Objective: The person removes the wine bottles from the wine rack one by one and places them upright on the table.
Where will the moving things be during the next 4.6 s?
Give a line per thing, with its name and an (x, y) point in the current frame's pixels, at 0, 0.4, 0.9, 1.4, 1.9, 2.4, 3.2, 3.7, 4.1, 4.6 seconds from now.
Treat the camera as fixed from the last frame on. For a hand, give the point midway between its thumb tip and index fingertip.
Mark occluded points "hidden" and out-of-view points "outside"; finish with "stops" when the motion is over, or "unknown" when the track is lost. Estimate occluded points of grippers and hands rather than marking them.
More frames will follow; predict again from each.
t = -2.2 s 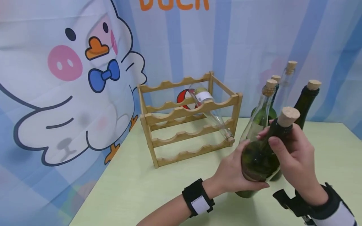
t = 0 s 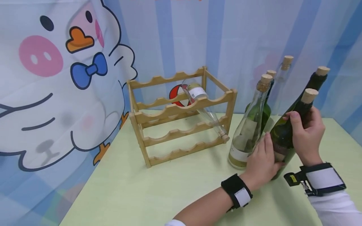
clear glass bottle with white label: (205, 107) (205, 107) (205, 107) (205, 107) (205, 107) (205, 107) (204, 108) (204, 109) (207, 115) (218, 123)
left hand: (268, 145) (260, 157) (165, 108) (163, 111) stops
right hand: (285, 109) (285, 109) (284, 109) (291, 108) (225, 137) (201, 143) (219, 124) (215, 129) (222, 130) (232, 137)

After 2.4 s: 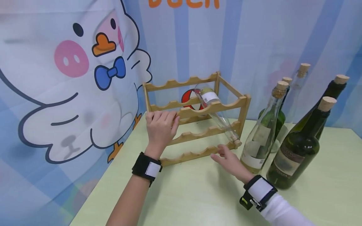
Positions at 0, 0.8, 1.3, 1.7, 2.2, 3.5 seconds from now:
clear glass bottle with white label: (217, 110) (217, 111) (217, 113) (221, 118) (232, 127) (272, 140)
left hand: (177, 114) (177, 114) (177, 114) (177, 114) (177, 114) (257, 152)
right hand: (212, 147) (231, 129) (227, 134) (234, 135) (244, 142) (278, 118)

